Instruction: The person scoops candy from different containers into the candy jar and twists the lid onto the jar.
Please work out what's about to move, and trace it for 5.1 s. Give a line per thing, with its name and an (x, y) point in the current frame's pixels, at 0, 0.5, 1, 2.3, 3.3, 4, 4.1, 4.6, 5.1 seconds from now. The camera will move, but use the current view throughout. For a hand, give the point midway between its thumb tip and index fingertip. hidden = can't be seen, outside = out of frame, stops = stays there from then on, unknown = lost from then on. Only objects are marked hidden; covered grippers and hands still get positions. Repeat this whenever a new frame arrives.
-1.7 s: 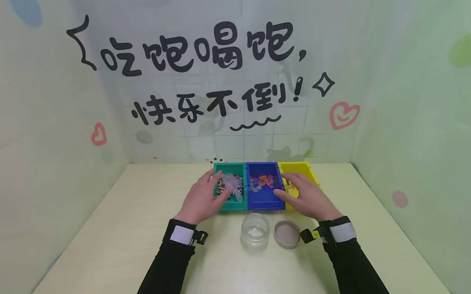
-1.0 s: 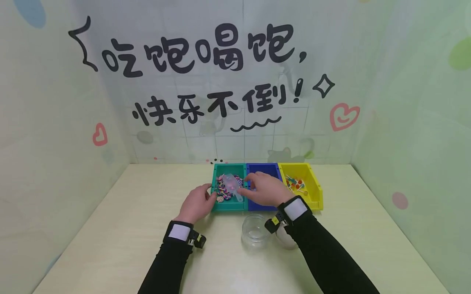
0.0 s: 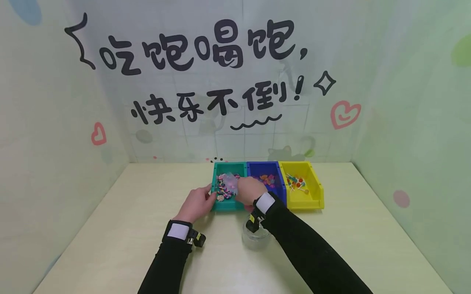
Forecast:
right hand: (236, 197) (240, 188) (241, 182) (238, 194) (233, 191) stops

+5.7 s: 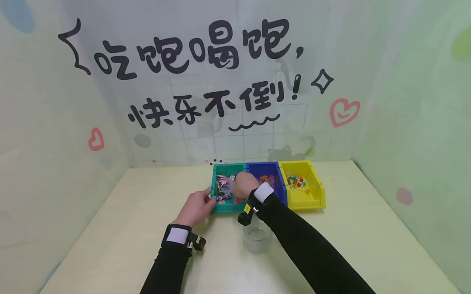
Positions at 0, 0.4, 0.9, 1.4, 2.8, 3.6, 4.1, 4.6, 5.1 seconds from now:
translucent plastic scoop: (227, 186) (227, 187) (227, 185) (229, 182) (241, 179) (247, 178) (256, 177) (270, 179) (288, 180)
scoopful of pink swirl lollipop candies: hidden hidden hidden (223, 178) (234, 175) (238, 177) (245, 178) (259, 181) (275, 184)
left hand: (213, 192) (212, 191) (213, 191) (213, 191) (213, 190) (198, 180) (198, 183) (214, 191) (237, 206)
right hand: (233, 194) (231, 191) (231, 191) (231, 189) (250, 186) (259, 180) (271, 177) (286, 176) (301, 174)

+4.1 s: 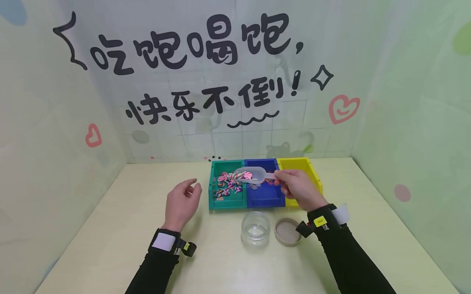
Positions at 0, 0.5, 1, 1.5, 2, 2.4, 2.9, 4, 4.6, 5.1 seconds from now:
translucent plastic scoop: (254, 175) (269, 176) (286, 178) (289, 186) (281, 196) (280, 198) (276, 199) (272, 177) (280, 152) (282, 149)
scoopful of pink swirl lollipop candies: (244, 176) (258, 179) (273, 181) (276, 194) (272, 204) (270, 208) (253, 233) stops
left hand: (196, 180) (212, 188) (235, 203) (249, 220) (249, 224) (249, 224) (249, 224) (237, 202) (218, 179) (209, 175)
right hand: (269, 175) (285, 173) (300, 172) (300, 176) (292, 182) (289, 183) (287, 184) (291, 178) (291, 173) (290, 165)

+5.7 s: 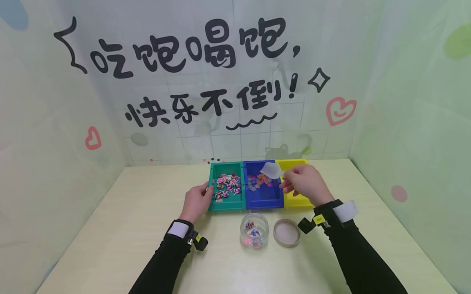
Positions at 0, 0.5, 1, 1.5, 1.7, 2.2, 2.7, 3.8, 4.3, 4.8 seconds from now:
translucent plastic scoop: (272, 171) (270, 185) (262, 181) (257, 183) (257, 181) (258, 179) (260, 178) (270, 168) (276, 165) (279, 163)
scoopful of orange and pink gummy candies: hidden hidden hidden hidden hidden (251, 173) (251, 172) (259, 164) (263, 161) (264, 159)
left hand: (210, 182) (210, 182) (209, 182) (209, 182) (209, 182) (209, 183) (210, 182) (209, 176) (225, 191) (241, 211)
right hand: (278, 177) (272, 188) (265, 189) (261, 192) (259, 189) (261, 186) (265, 189) (282, 179) (290, 176) (300, 172)

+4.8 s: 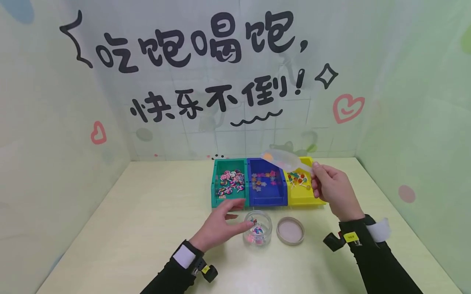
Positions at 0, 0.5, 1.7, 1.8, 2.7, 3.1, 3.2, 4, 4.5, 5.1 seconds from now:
translucent plastic scoop: (284, 160) (285, 162) (290, 196) (289, 197) (287, 192) (289, 175) (292, 166) (310, 142) (313, 146) (315, 161)
scoopful of orange and pink gummy candies: (269, 157) (269, 162) (271, 207) (265, 210) (256, 240) stops
left hand: (245, 208) (252, 219) (252, 222) (252, 222) (252, 222) (252, 222) (252, 222) (231, 186) (214, 170) (212, 176)
right hand: (305, 170) (310, 169) (313, 187) (312, 187) (312, 187) (312, 181) (314, 178) (324, 165) (327, 161) (324, 168)

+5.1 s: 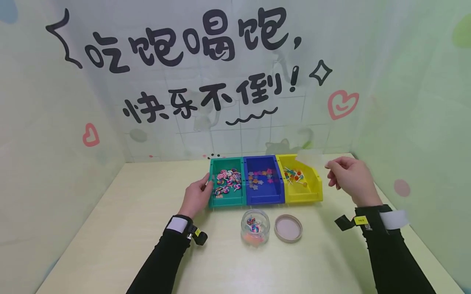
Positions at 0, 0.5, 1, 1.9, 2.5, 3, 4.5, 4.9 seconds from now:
translucent plastic scoop: (311, 158) (304, 175) (299, 176) (294, 180) (295, 171) (299, 167) (299, 153) (295, 153)
scoopful of multicolored ball lollipops: (294, 176) (294, 176) (290, 172) (290, 176) (289, 166) (295, 161) (297, 152) (293, 152)
right hand: (320, 165) (310, 183) (302, 186) (296, 186) (297, 183) (305, 181) (313, 165) (312, 162)

